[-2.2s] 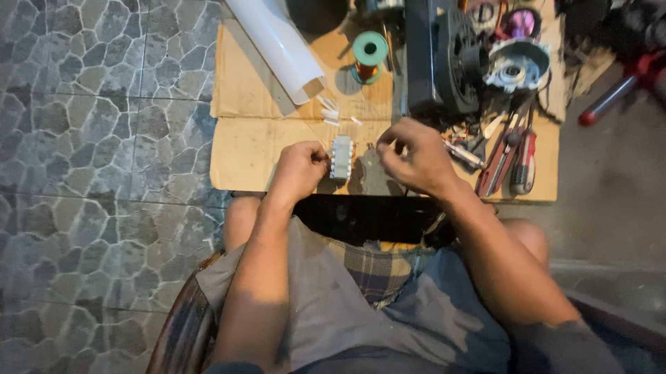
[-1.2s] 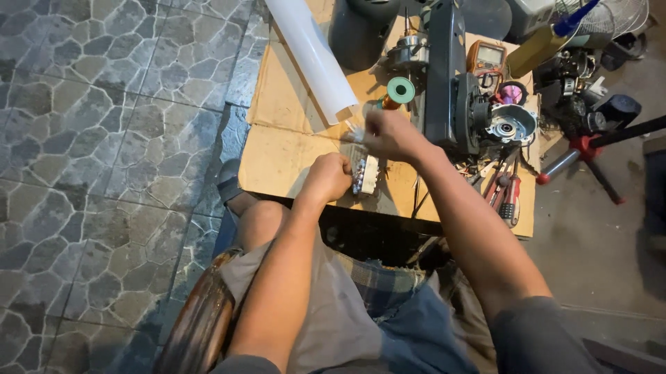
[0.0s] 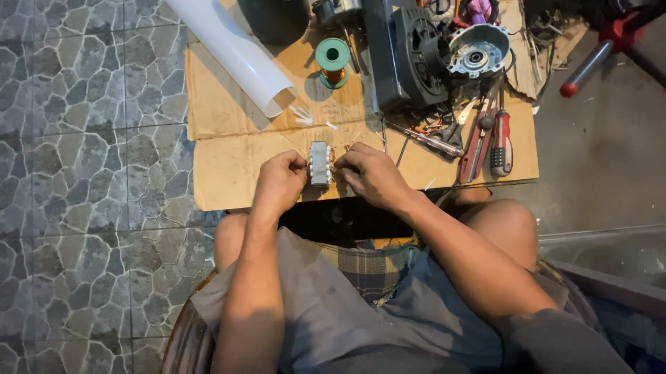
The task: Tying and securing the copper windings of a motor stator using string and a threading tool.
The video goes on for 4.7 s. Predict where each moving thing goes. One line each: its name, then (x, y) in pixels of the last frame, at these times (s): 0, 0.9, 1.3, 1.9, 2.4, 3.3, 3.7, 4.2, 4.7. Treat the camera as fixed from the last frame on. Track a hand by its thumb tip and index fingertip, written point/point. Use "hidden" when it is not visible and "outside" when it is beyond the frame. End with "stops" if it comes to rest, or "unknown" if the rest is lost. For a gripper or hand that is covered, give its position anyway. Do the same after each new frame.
motor stator with copper windings: (319, 164) (318, 163) (318, 164) (319, 165) (318, 165) (320, 165) (330, 166) (333, 166) (332, 160)
right hand: (343, 173)/(339, 167) (341, 174)/(341, 170) (339, 174)/(339, 170) (347, 175)/(345, 176) (340, 169)/(341, 169) (352, 165)/(354, 159) (335, 196)/(330, 137) (350, 197)/(340, 139) (341, 192)/(343, 137)

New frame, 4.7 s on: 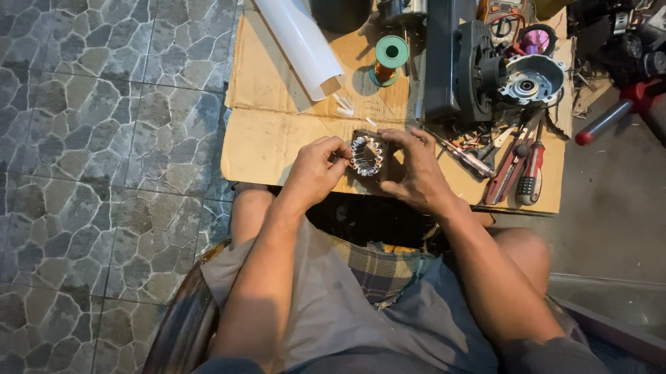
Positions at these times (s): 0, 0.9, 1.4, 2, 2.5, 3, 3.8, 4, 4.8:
left hand: (345, 164)/(349, 159) (342, 155)/(343, 138) (343, 160)/(345, 139) (348, 161)/(346, 139) (355, 169)/(349, 139) (357, 169)/(351, 148) (347, 158)/(353, 133) (346, 157)/(351, 134) (341, 155)/(340, 137)
right hand: (371, 189)/(385, 135) (383, 187)/(384, 133) (384, 185)/(386, 131) (379, 186)/(386, 132) (386, 185)/(390, 132) (381, 183)/(385, 136) (395, 173)/(383, 146) (397, 163)/(386, 140) (383, 167)/(376, 162)

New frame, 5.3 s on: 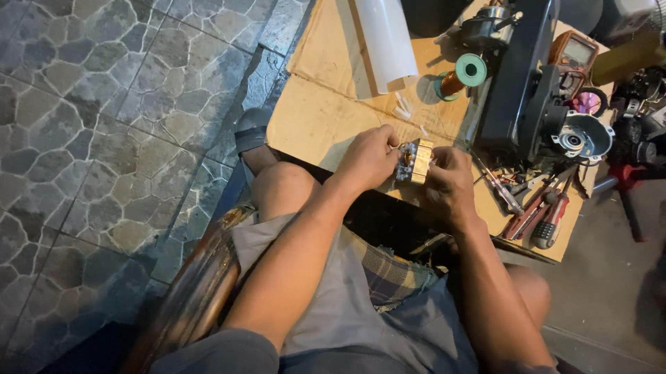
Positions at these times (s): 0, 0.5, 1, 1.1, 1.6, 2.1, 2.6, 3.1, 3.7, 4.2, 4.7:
motor stator with copper windings: (415, 162) (413, 163) (414, 167) (412, 169) (403, 168) (399, 167) (389, 168) stops
small white insulation strip: hidden hidden hidden hidden (428, 101) (442, 171) (422, 175) hidden hidden hidden hidden
left hand: (396, 155)/(394, 148) (389, 151)/(383, 159) (393, 158)/(389, 166) (391, 161)/(388, 167) (387, 164)/(384, 165) (384, 166)/(383, 165) (377, 166)/(380, 165) stops
right hand: (413, 175)/(424, 173) (428, 175)/(429, 175) (445, 140)/(441, 136) (432, 123)/(431, 119) (433, 106)/(436, 105) (444, 177)/(448, 166) (424, 180)/(430, 178) (419, 180)/(427, 177) (421, 178)/(425, 177) (427, 184)/(422, 181) (425, 176)/(426, 176)

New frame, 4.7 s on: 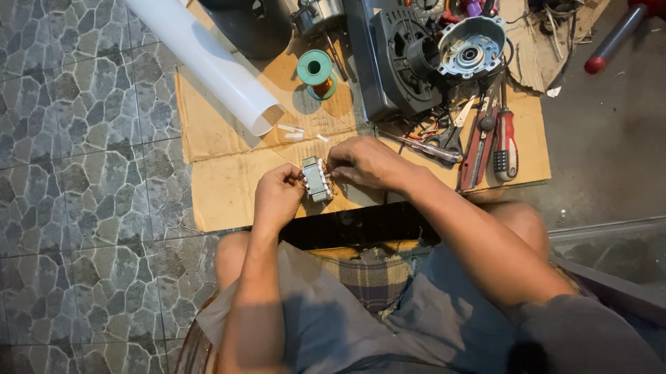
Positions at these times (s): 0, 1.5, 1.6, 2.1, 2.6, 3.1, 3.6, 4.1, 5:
left hand: (301, 186)/(306, 185) (301, 183)/(306, 181) (301, 183)/(306, 182) (301, 183)/(305, 182) (300, 183)/(305, 181) (299, 183)/(305, 182) (298, 183)/(304, 181) (300, 183)/(304, 181) (333, 207)/(302, 143)
right hand: (337, 173)/(338, 172) (346, 175)/(348, 167) (343, 175)/(347, 168) (341, 178)/(343, 167) (337, 174)/(342, 166) (333, 174)/(334, 169) (332, 171)/(335, 163) (332, 170)/(331, 157) (352, 165)/(350, 158)

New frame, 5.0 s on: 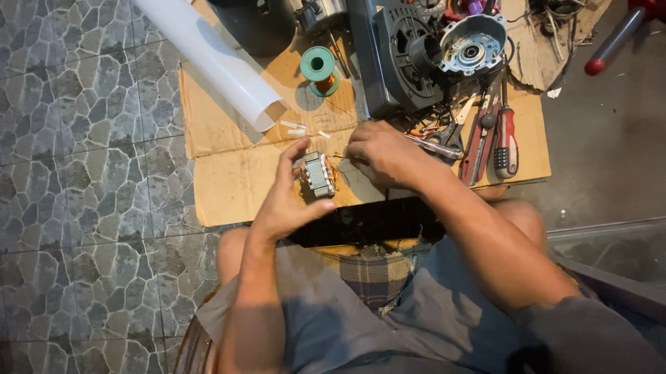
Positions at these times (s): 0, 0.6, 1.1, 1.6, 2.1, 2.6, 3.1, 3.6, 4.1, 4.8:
motor stator with copper windings: (317, 176) (317, 176) (317, 176) (317, 176) (317, 176) (317, 176) (317, 176) (318, 173) (303, 166) (303, 166)
green spool of copper wire: (319, 70) (319, 70) (319, 70) (310, 68) (309, 70) (305, 72) (302, 60) stops
black-handled scissors: (455, 129) (455, 129) (455, 129) (455, 129) (455, 129) (455, 129) (455, 129) (455, 129) (455, 129) (437, 134)
clear-handled tester screwdriver: (430, 145) (430, 145) (430, 145) (430, 145) (430, 145) (430, 145) (430, 145) (430, 145) (430, 145) (412, 135)
left hand: (336, 204)/(306, 141) (300, 138)/(286, 109) (338, 73)/(294, 49) (323, 71)/(292, 57) (309, 74)/(300, 48) (323, 76)/(300, 34) (338, 66)/(279, 13) (328, 205)/(309, 146) (315, 195)/(299, 138) (317, 194)/(298, 137)
right hand: (355, 164)/(353, 157) (358, 167)/(354, 165) (350, 174)/(347, 168) (359, 180)/(351, 171) (364, 181)/(349, 173) (366, 185)/(355, 177) (357, 177)/(351, 166) (358, 173)/(355, 169) (355, 168)/(347, 163) (443, 140)/(433, 132)

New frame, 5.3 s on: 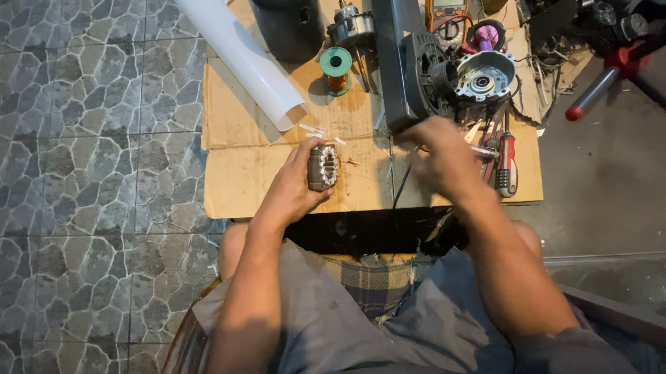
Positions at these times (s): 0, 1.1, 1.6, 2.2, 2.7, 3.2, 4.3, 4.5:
right hand: (410, 149)/(403, 139) (349, 170)/(346, 162) (354, 171)/(345, 165) (350, 176)/(349, 172) (350, 181)/(351, 175) (352, 187)/(354, 183) (350, 180)/(345, 175) (350, 180)/(345, 176)

